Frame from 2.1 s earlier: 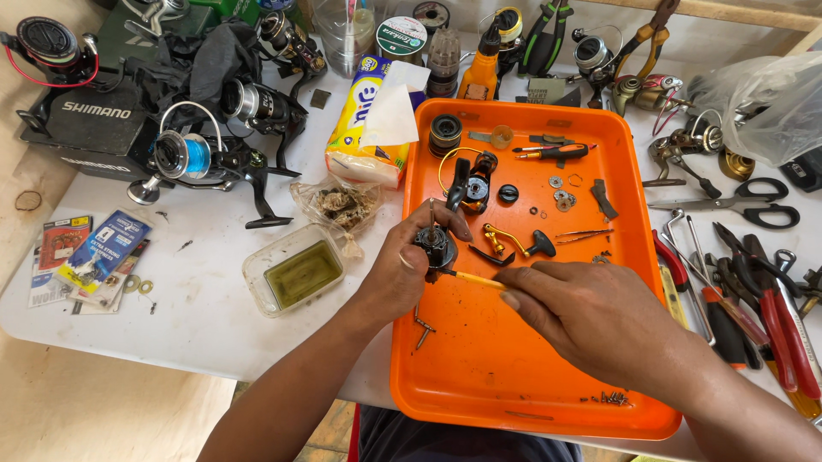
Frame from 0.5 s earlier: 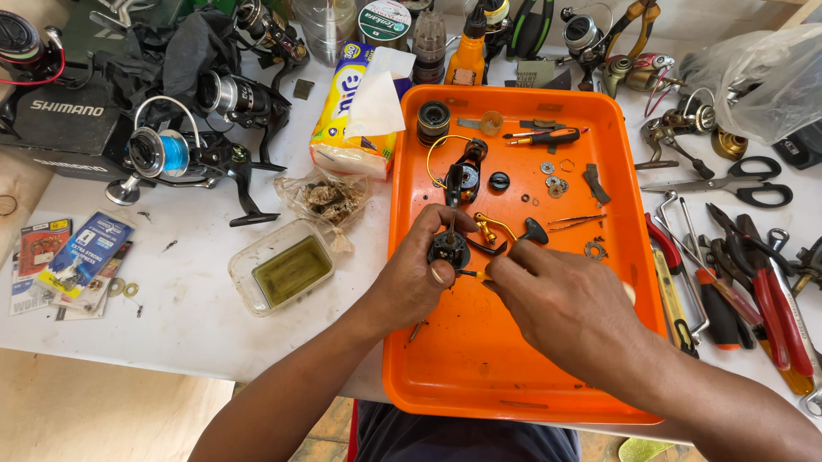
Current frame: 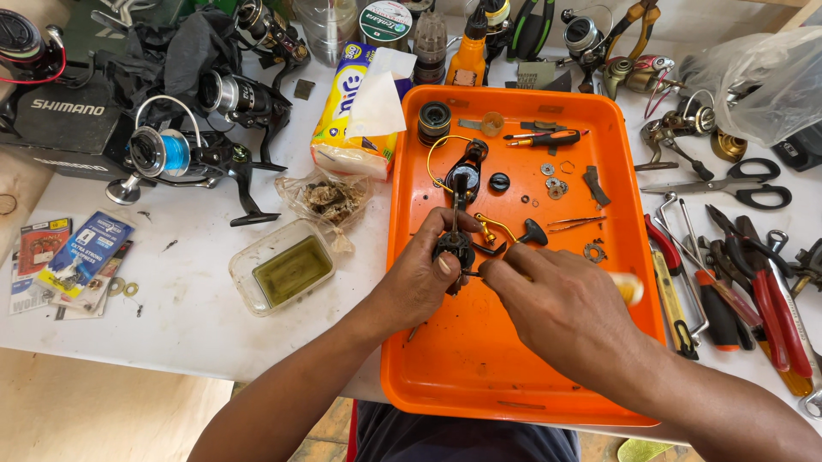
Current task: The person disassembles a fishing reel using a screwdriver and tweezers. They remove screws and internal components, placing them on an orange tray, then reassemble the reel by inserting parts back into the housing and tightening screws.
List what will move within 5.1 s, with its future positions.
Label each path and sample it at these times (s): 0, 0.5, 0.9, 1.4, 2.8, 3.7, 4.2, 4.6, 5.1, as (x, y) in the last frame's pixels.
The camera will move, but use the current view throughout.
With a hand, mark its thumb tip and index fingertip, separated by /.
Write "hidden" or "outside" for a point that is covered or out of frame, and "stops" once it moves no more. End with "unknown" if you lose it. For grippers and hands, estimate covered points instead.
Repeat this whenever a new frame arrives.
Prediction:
black fishing reel body: (452, 254) (453, 257) (453, 260) (452, 258) (452, 247) (357, 194) (359, 199) (378, 208) (398, 217)
yellow screwdriver: (539, 281) (621, 313) (622, 311) (482, 276) hidden (560, 227) (533, 248) (503, 265) (518, 252)
left hand: (448, 257)/(474, 234) (431, 233)/(478, 233) (437, 222)/(481, 236) (459, 225)/(473, 236) (457, 251)/(448, 205) (323, 176)/(343, 158) (332, 181)/(346, 163) (343, 188)/(371, 168) (360, 193)/(410, 181)
right hand: (517, 274)/(495, 276) (502, 279)/(470, 270) (515, 278)/(469, 274) (478, 287)/(489, 274) (478, 272)/(475, 258) (474, 258)/(472, 254) (427, 249)/(426, 242) (508, 215)/(484, 239) (517, 282)/(512, 249)

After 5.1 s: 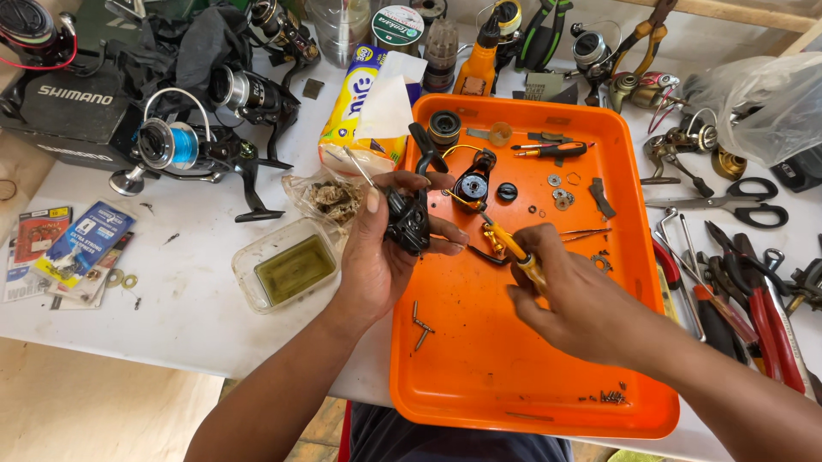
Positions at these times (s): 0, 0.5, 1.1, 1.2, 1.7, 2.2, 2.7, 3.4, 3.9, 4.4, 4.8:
black fishing reel body: (407, 219) (410, 235) (421, 238) (424, 238) (436, 242) (461, 247) (467, 252) (478, 250) (379, 216) (363, 224) (373, 232)
yellow screwdriver: (523, 259) (507, 301) (505, 301) (505, 300) (512, 301) (498, 294) (498, 304) (505, 297) (500, 316) (461, 287) (495, 262)
left hand: (371, 194)/(420, 184) (378, 202)/(435, 229) (393, 215)/(443, 235) (401, 220)/(443, 236) (418, 248)/(448, 234) (444, 248)/(460, 241) (480, 264)/(471, 235) (477, 260)/(470, 226) (355, 186)/(388, 181) (332, 190)/(375, 183) (332, 186)/(398, 195)
right hand: (521, 289)/(518, 256) (514, 320)/(484, 277) (510, 319)/(481, 279) (510, 318)/(483, 281) (508, 310)/(523, 293) (498, 295)/(511, 293) (495, 310)/(494, 291) (486, 303)/(483, 288) (501, 320)/(485, 306) (468, 289)/(461, 281) (472, 265)/(471, 253)

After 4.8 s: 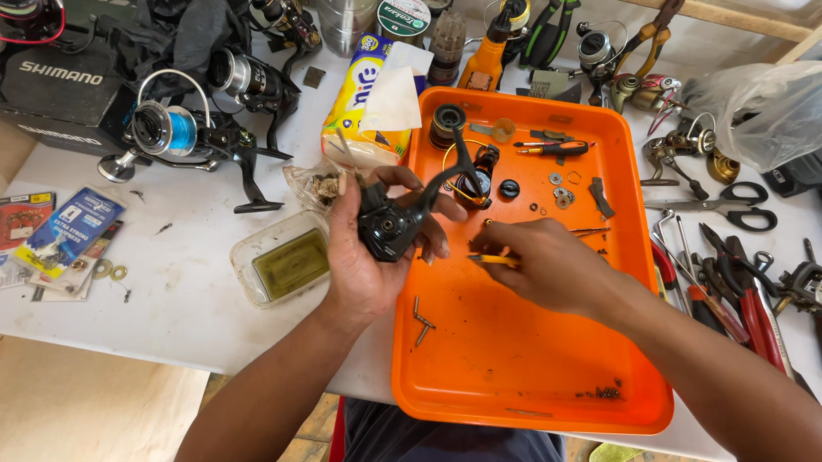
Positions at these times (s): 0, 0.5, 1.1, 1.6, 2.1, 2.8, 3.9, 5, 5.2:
black fishing reel body: (388, 227) (451, 245) (487, 259) (490, 258) (492, 259) (501, 270) (498, 271) (468, 251) (461, 241)
yellow screwdriver: (502, 261) (587, 278) (555, 295) (548, 291) (537, 301) (553, 318) (657, 288) (615, 234) (616, 233)
left hand: (348, 178)/(414, 190) (405, 203)/(475, 219) (477, 239)/(513, 215) (494, 266)/(516, 232) (499, 272)/(516, 226) (511, 290)/(520, 208) (504, 299)/(518, 253) (452, 219)/(460, 222) (440, 204)/(445, 212)
right hand: (479, 263)/(478, 251) (541, 250)/(547, 244) (507, 296)/(503, 236) (506, 296)/(505, 243) (508, 302)/(509, 247) (531, 279)/(518, 254) (577, 285)/(577, 260) (563, 226)/(568, 187) (565, 233)/(565, 219)

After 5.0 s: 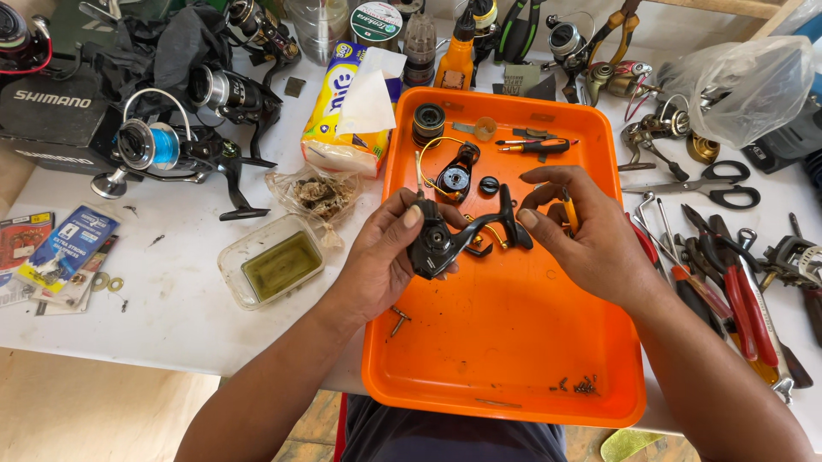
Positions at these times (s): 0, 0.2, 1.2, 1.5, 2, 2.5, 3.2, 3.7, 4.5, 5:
black fishing reel body: (435, 243) (430, 233) (481, 250) (436, 209) (425, 214) (426, 219) (427, 218) (430, 207) (435, 195) (436, 206)
yellow screwdriver: (569, 216) (571, 215) (615, 218) (600, 221) (497, 304) (509, 336) stops
red-handled screwdriver: (705, 293) (705, 293) (705, 293) (705, 293) (705, 293) (705, 293) (705, 293) (632, 278) (514, 254) (517, 260)
left hand: (417, 212)/(427, 215) (406, 198)/(414, 206) (485, 218)/(507, 231) (427, 185)/(433, 180) (416, 193)/(428, 177) (412, 183)/(433, 182) (416, 184)/(437, 187) (410, 184)/(431, 180) (422, 206)/(437, 163) (448, 228)/(421, 186)
right hand: (529, 213)/(533, 175) (533, 220)/(533, 207) (564, 213)/(565, 208) (581, 213)/(551, 213) (489, 314)/(489, 310) (493, 312)/(495, 304) (658, 208)/(664, 212) (687, 244)/(700, 251) (537, 269)/(511, 238) (541, 279)/(511, 243)

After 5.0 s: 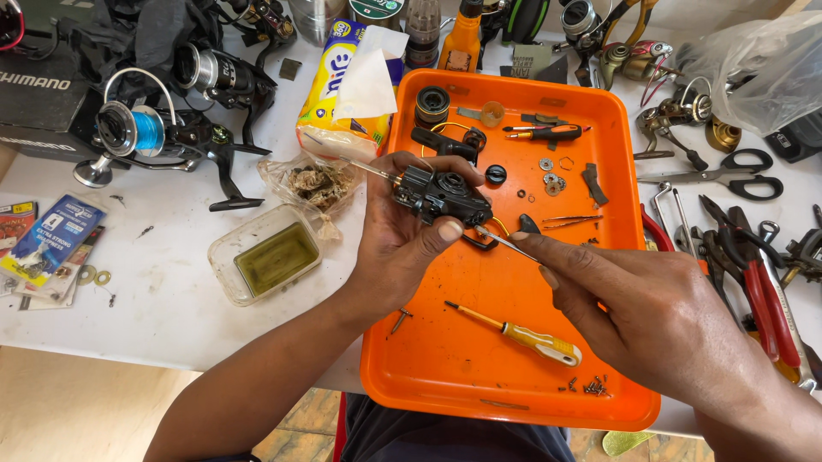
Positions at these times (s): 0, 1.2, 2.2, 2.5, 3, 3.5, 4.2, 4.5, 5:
black fishing reel body: (443, 198) (428, 205) (423, 189) (477, 243) (482, 242) (451, 229) (456, 247) stops
red-handled screwdriver: (530, 257) (511, 252) (517, 239) (539, 223) (513, 231) (584, 218) (569, 292) (570, 289) (561, 275)
black reel side cover: (453, 190) (438, 194) (433, 184) (489, 246) (491, 245) (569, 226) (535, 249) (530, 239) (516, 236)
left hand: (456, 222)/(426, 175) (461, 227)/(422, 174) (438, 211)/(407, 168) (484, 273)/(479, 215) (456, 220)/(475, 205) (442, 221)/(456, 192) (501, 250)/(504, 245) (502, 239)/(504, 233) (491, 221)/(495, 224)
right hand: (557, 278)/(525, 238) (528, 273)/(505, 232) (528, 263)/(522, 230) (505, 294)/(503, 204) (494, 286)/(493, 217) (577, 264)/(539, 207) (580, 245)/(513, 281) (575, 223)/(518, 293) (553, 228)/(515, 261)

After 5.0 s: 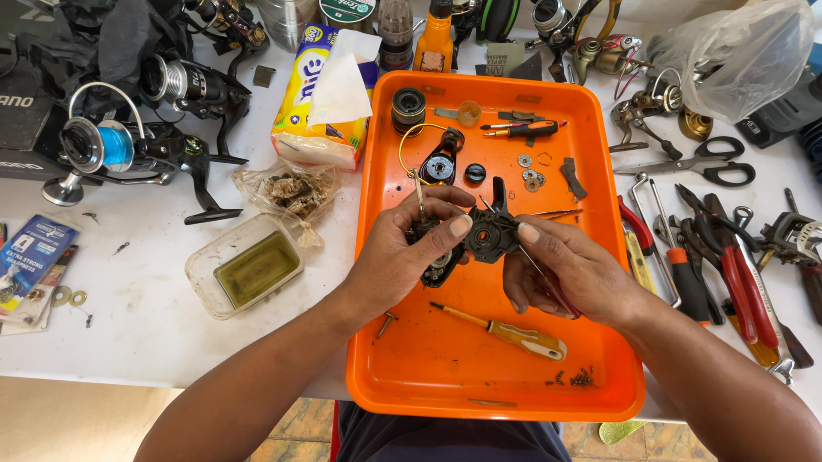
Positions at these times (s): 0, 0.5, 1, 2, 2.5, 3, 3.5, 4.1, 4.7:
black fishing reel body: (433, 249) (437, 253) (438, 249) (442, 253) (435, 246) (405, 230) (419, 245) (423, 237) (435, 257)
red-handled screwdriver: (537, 271) (517, 222) (513, 235) (518, 234) (528, 219) (505, 262) (527, 255) (559, 303) (555, 311)
black reel side cover: (491, 235) (496, 248) (484, 247) (483, 249) (491, 240) (484, 279) (486, 268) stops
left hand: (463, 221)/(469, 224) (477, 248)/(472, 238) (467, 261)/(471, 244) (468, 257)/(470, 246) (473, 249)/(462, 217) (373, 172)/(413, 186) (385, 183)/(435, 196) (384, 183)/(434, 187) (410, 190)/(459, 199)
right hand: (525, 225)/(491, 260) (520, 231)/(502, 254) (495, 253)/(487, 249) (491, 250)/(489, 241) (505, 246)/(501, 234) (503, 281)/(506, 273) (538, 260)/(553, 262) (542, 284)/(566, 287) (541, 201)/(518, 201)

